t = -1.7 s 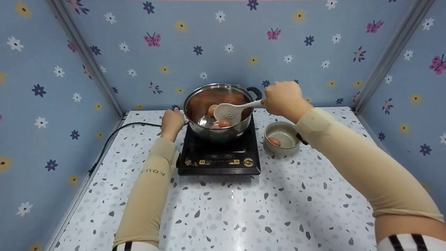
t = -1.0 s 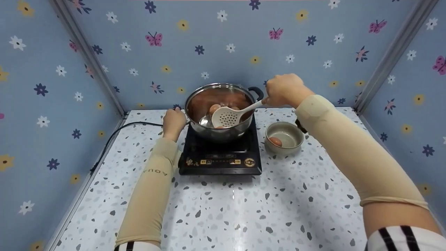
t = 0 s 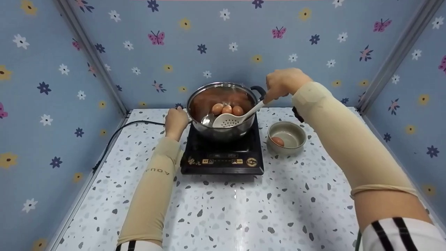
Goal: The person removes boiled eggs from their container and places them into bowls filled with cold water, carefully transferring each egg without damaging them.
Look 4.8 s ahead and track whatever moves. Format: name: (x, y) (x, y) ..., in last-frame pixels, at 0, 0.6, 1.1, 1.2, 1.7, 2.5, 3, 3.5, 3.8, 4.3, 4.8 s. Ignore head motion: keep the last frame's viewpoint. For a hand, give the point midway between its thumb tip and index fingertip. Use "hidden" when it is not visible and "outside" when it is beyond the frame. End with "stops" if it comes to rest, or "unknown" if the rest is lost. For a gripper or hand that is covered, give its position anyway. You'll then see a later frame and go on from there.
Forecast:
white slotted spoon with wooden grip: (245, 116) (242, 118) (238, 119) (238, 118) (236, 108) (242, 102) (254, 98) (263, 95) (271, 94) (281, 94) (291, 96)
brown egg: hidden hidden (207, 123) (206, 123) (203, 109) (211, 100) (224, 93) (234, 90) (241, 87) (251, 86) (260, 87)
right hand: (266, 99) (265, 102) (261, 109) (262, 109) (260, 105) (267, 102) (277, 100) (288, 100) (295, 99) (305, 100) (315, 103)

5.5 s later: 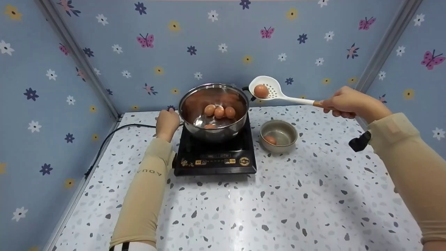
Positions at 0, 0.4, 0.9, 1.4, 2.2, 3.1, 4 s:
white slotted spoon with wooden grip: (291, 100) (296, 104) (299, 109) (303, 113) (306, 126) (308, 132) (305, 131)
brown egg: (261, 91) (265, 95) (270, 101) (275, 105) (277, 120) (279, 129) (276, 129)
right hand: (314, 106) (318, 110) (321, 115) (325, 120) (329, 133) (331, 137) (324, 138)

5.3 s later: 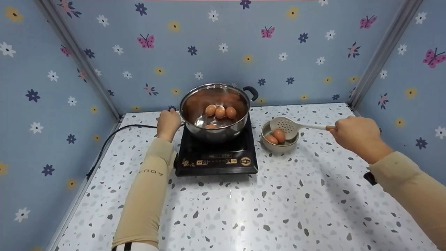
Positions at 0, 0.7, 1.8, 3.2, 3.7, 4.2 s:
white slotted spoon with wooden grip: (307, 126) (311, 116) (286, 79) (250, 93) (248, 97) (243, 104)
right hand: (329, 131) (334, 121) (317, 86) (272, 89) (265, 88) (259, 89)

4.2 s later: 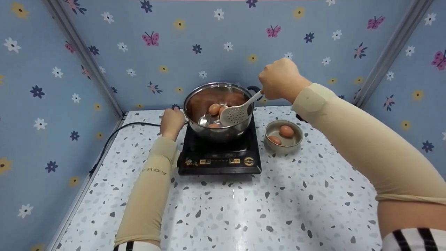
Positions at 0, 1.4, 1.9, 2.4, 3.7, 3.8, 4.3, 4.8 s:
white slotted spoon with wooden grip: (248, 103) (237, 118) (231, 119) (233, 105) (227, 115) stops
brown egg: (214, 126) (200, 122) (202, 121) (203, 119) (200, 124) (201, 125) (200, 124) (203, 119)
right hand: (264, 88) (256, 106) (249, 112) (253, 100) (244, 106) (245, 109) (248, 114) (249, 115)

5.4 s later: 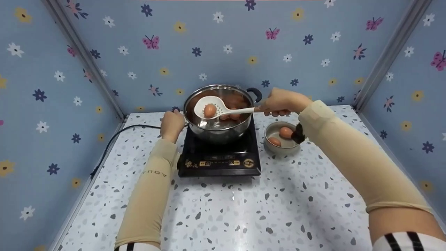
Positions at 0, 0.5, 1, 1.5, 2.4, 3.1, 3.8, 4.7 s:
white slotted spoon with wooden grip: (233, 112) (242, 105) (253, 103) (267, 101) (286, 100) (301, 105) (308, 116) (311, 131)
brown egg: (210, 111) (217, 103) (227, 98) (242, 95) (261, 92) (277, 97) (283, 108) (284, 126)
right hand: (257, 111) (266, 107) (277, 106) (291, 105) (311, 107) (324, 113) (330, 124) (332, 138)

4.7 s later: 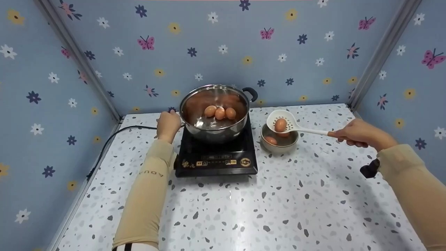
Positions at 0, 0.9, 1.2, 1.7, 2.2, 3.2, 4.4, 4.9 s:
white slotted spoon with wooden grip: (306, 130) (308, 133) (307, 132) (305, 131) (304, 126) (309, 119) (288, 81) (270, 81)
brown egg: (280, 125) (279, 130) (276, 131) (274, 132) (277, 133) (285, 142) stops
right hand: (326, 136) (329, 139) (328, 137) (324, 136) (326, 130) (333, 125) (319, 94) (301, 91)

